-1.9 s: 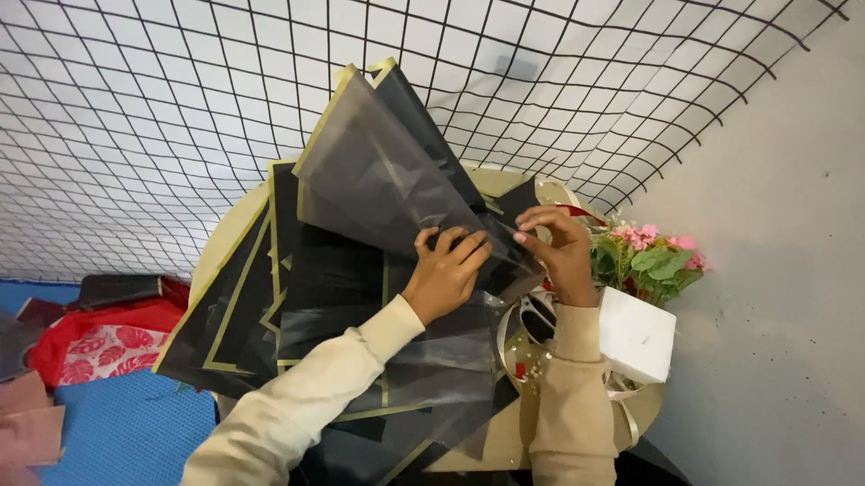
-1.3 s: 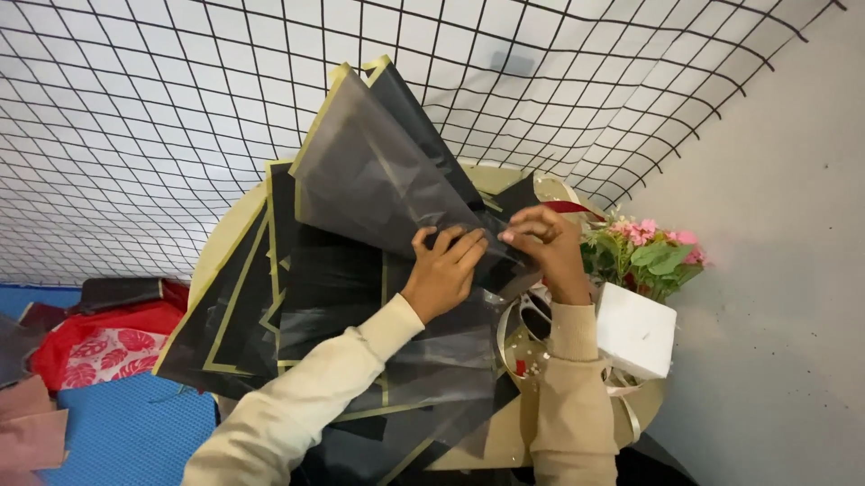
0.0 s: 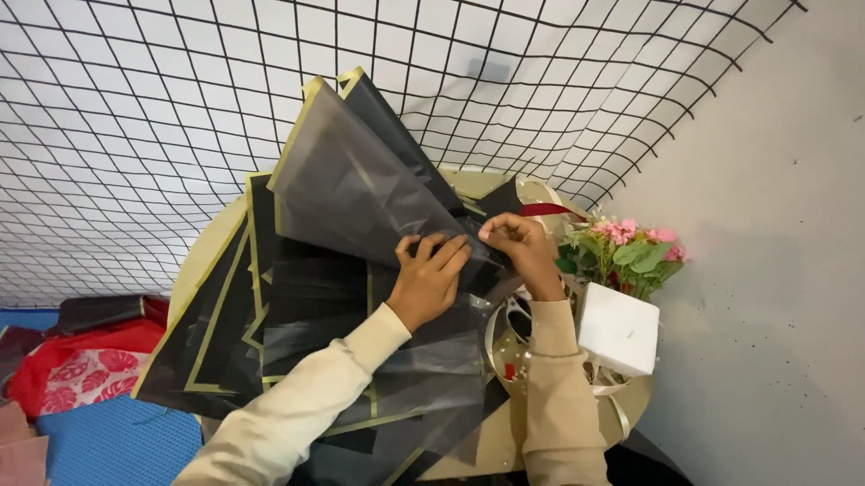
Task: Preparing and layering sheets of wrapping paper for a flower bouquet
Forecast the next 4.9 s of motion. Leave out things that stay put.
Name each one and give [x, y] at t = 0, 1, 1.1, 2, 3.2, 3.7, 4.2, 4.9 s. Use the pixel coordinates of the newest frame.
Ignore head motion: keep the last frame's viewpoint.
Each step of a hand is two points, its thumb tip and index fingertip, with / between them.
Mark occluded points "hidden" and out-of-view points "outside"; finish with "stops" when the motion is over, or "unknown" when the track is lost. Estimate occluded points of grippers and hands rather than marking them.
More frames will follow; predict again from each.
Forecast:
left hand: [454, 261]/[470, 254] [456, 265]/[477, 251] [456, 266]/[477, 250] [455, 272]/[478, 255] [456, 279]/[482, 257] [457, 280]/[481, 259] [458, 280]/[481, 260] [457, 273]/[470, 245]
right hand: [478, 236]/[479, 233] [477, 240]/[487, 238] [475, 238]/[488, 218] stops

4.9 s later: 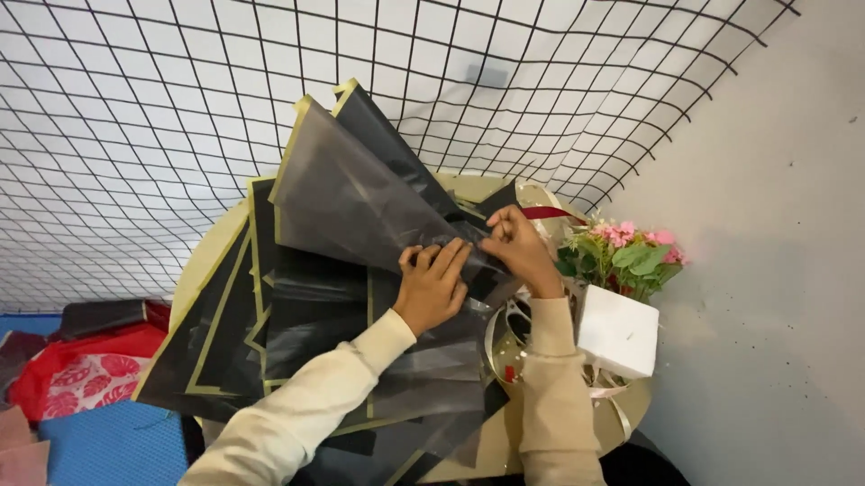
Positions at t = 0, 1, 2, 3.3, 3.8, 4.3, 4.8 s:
red rose bouquet in black and grey gold-edged wrapping: [377, 201] [384, 197] [391, 177] [414, 219] stops
left hand: [457, 276]/[470, 248] [458, 275]/[469, 256] [441, 267]/[448, 244] [473, 311]/[464, 310] [404, 126]/[416, 134] [410, 121]/[426, 128] [398, 112]/[414, 124]
right hand: [483, 245]/[490, 226] [490, 231]/[492, 227] [465, 262]/[477, 216] [508, 232]/[521, 227] [367, 317]/[371, 296] [364, 337]/[365, 324] [362, 335]/[372, 326]

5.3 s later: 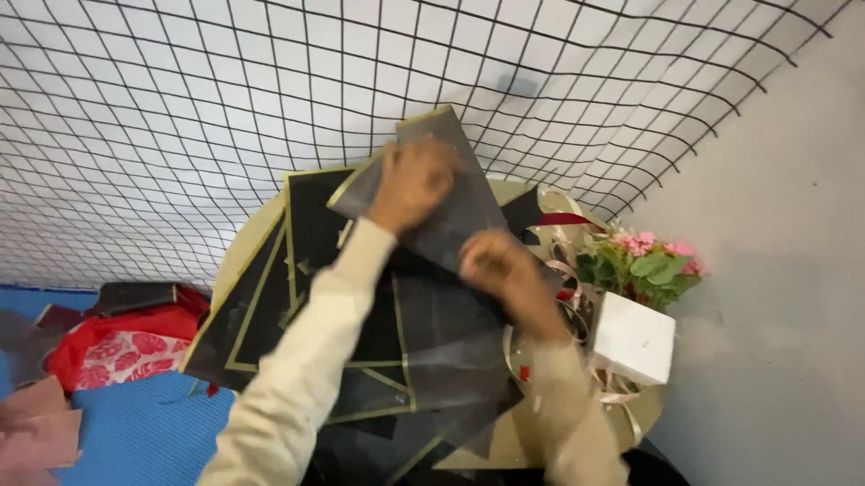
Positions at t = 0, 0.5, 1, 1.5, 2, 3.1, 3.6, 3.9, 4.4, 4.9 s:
small piece of clear tape: hidden [454, 202] [454, 204] [455, 206] [450, 207] [444, 210] [445, 211] [444, 214] stops
left hand: [451, 175]/[456, 164] [449, 207]/[456, 190] [441, 211]/[446, 211] [444, 187]/[450, 203] [440, 202]/[445, 177] [430, 203]/[437, 196] [431, 203]/[437, 197] [430, 204]/[434, 197] [429, 203]/[433, 196] [430, 211]/[422, 193]
right hand: [458, 272]/[460, 264] [458, 210]/[452, 199] [498, 194]/[501, 179] [457, 214]/[460, 214] [456, 214]/[455, 213] [463, 235]/[461, 206] [462, 233]/[458, 206] [461, 235]/[453, 209] [465, 236]/[450, 220] [462, 239]/[449, 225]

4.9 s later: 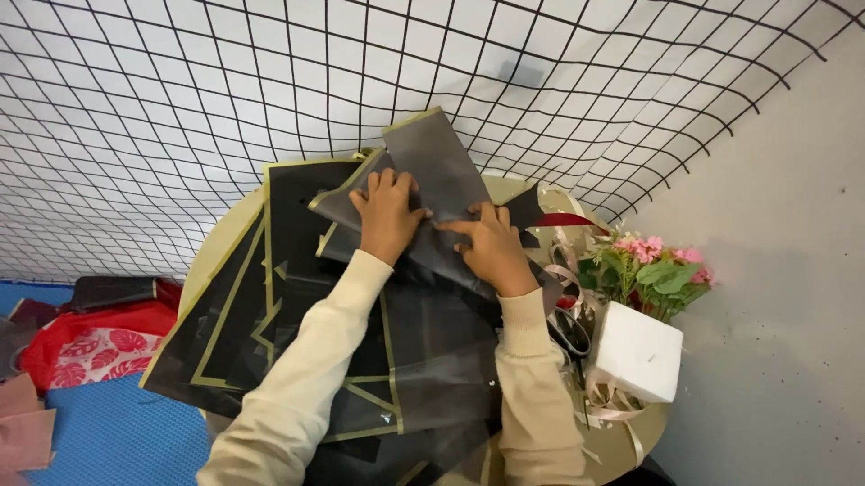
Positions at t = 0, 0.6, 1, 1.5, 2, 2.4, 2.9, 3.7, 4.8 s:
red rose bouquet in black and grey gold-edged wrapping: [427, 216] [430, 222] [427, 226] [467, 168] [453, 156] [484, 184] [526, 184] [558, 172] [511, 174]
left hand: [420, 214]/[412, 195] [463, 222]/[473, 191] [471, 207]/[466, 178] [449, 227]/[452, 209] [420, 216]/[424, 197] [420, 225]/[433, 219] [457, 261]/[454, 235] [455, 249]/[463, 234] [451, 255]/[458, 247]
right hand: [455, 246]/[441, 230] [511, 259]/[526, 250] [511, 283]/[521, 262] [534, 294]/[564, 251] [449, 292]/[462, 277] [475, 286]/[513, 248] [476, 274]/[531, 248] [530, 263]/[530, 245] [395, 352]/[383, 347]

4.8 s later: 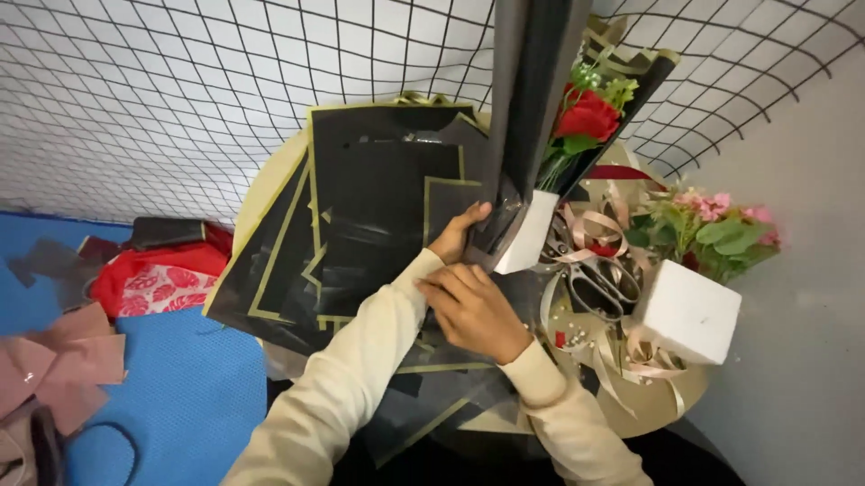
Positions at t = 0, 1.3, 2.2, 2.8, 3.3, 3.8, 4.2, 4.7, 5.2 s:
red rose bouquet in black and grey gold-edged wrapping: [561, 115] [560, 117] [561, 120] [561, 125] [577, 125] [588, 129] [585, 133] [594, 134] [613, 133]
left hand: [489, 203]/[495, 196] [494, 201]/[506, 204] [497, 204]/[508, 198] [503, 206]/[507, 193] [517, 223]/[501, 192] [529, 227]/[507, 191] [528, 225]/[505, 192] [530, 230]/[508, 192] [541, 236]/[524, 189]
right hand: [431, 296]/[420, 291] [446, 290]/[445, 277] [443, 285]/[448, 279] [469, 284]/[465, 283] [553, 220]/[547, 213] [550, 233]/[550, 225] [564, 241]/[588, 213] [549, 246]/[564, 232] [549, 230]/[556, 219]

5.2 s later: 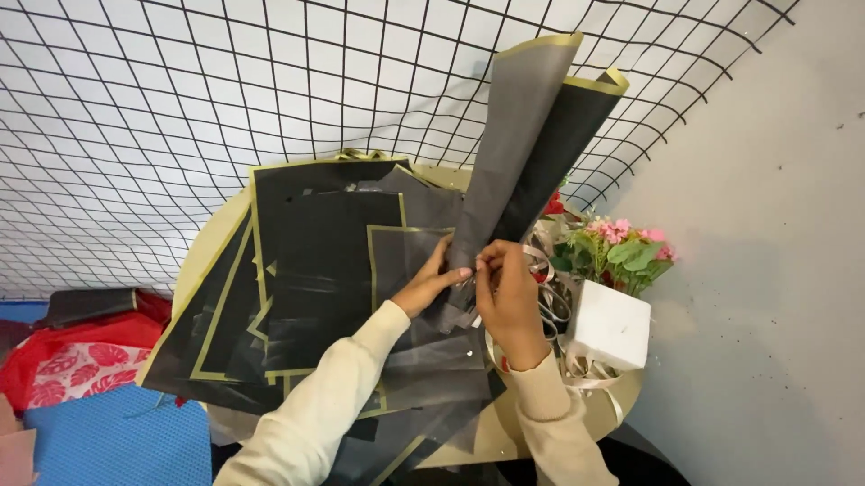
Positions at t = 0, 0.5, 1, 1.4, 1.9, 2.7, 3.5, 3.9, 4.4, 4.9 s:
red rose bouquet in black and grey gold-edged wrapping: [524, 178] [527, 180] [515, 172] [499, 178] [509, 181] [490, 166] [489, 161] [567, 104] [568, 120] [571, 125]
left hand: [477, 270]/[459, 230] [482, 274]/[465, 233] [477, 266]/[456, 229] [470, 259]/[446, 229] [443, 276]/[445, 255] [439, 241]/[431, 211] [436, 239]/[422, 207] [425, 243]/[412, 216] [438, 251]/[435, 242] [438, 249]/[435, 204]
right hand: [482, 263]/[487, 254] [485, 257]/[498, 252] [483, 244]/[529, 250] [479, 234]/[524, 230] [511, 249]/[545, 234] [450, 254]/[510, 228] [453, 243]/[507, 227] [518, 217]/[553, 203] [533, 209]/[571, 193] [462, 232]/[470, 218]

